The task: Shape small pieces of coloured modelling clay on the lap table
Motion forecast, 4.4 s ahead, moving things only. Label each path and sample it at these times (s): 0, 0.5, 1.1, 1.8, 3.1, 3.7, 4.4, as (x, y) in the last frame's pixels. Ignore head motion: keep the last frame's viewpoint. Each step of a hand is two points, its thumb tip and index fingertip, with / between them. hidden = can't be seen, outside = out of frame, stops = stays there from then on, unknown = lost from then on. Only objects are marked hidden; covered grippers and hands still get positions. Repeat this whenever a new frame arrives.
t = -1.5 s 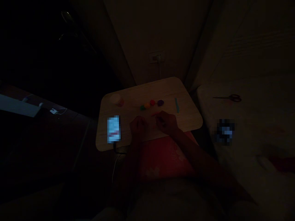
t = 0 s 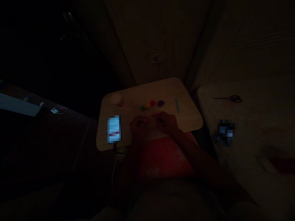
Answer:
left hand: (148, 120)/(146, 122) (150, 120)/(152, 123) (150, 121)/(154, 124) (148, 118)/(150, 122) (149, 119)/(150, 119) stops
right hand: (157, 120)/(156, 119) (150, 125)/(150, 120) (152, 123)/(151, 122) (152, 123)/(153, 122) (155, 120)/(153, 120) stops

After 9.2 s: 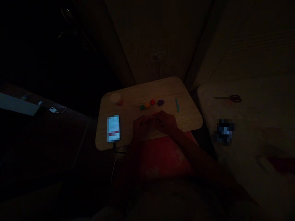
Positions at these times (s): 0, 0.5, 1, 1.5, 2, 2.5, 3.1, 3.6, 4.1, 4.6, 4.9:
right hand: (154, 120)/(153, 119) (151, 123)/(150, 120) (154, 119)/(152, 118) (154, 119)/(153, 119) (155, 118)/(152, 116) (156, 116)/(152, 116) (154, 118)/(152, 118) (156, 118)/(151, 117) (153, 120)/(152, 119) (157, 116)/(151, 111) (155, 118)/(152, 118)

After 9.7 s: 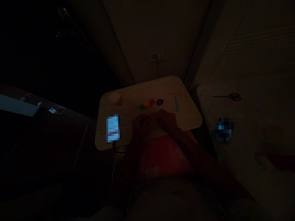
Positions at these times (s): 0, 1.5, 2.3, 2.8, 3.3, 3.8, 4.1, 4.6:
right hand: (152, 119)/(154, 119) (153, 118)/(154, 117) (155, 117)/(151, 116) (155, 116)/(151, 113) (154, 118)/(152, 117) (154, 117)/(152, 116) (157, 116)/(151, 114) (153, 119)/(151, 118)

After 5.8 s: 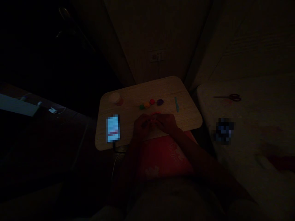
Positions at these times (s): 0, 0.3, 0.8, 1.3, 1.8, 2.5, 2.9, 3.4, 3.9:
left hand: (153, 121)/(154, 120) (154, 121)/(152, 123) (151, 120)/(149, 126) (150, 119)/(151, 119) (151, 119)/(152, 119) (147, 118)/(151, 117) (147, 117)/(149, 115) (148, 119)/(149, 123) (147, 118)/(149, 117)

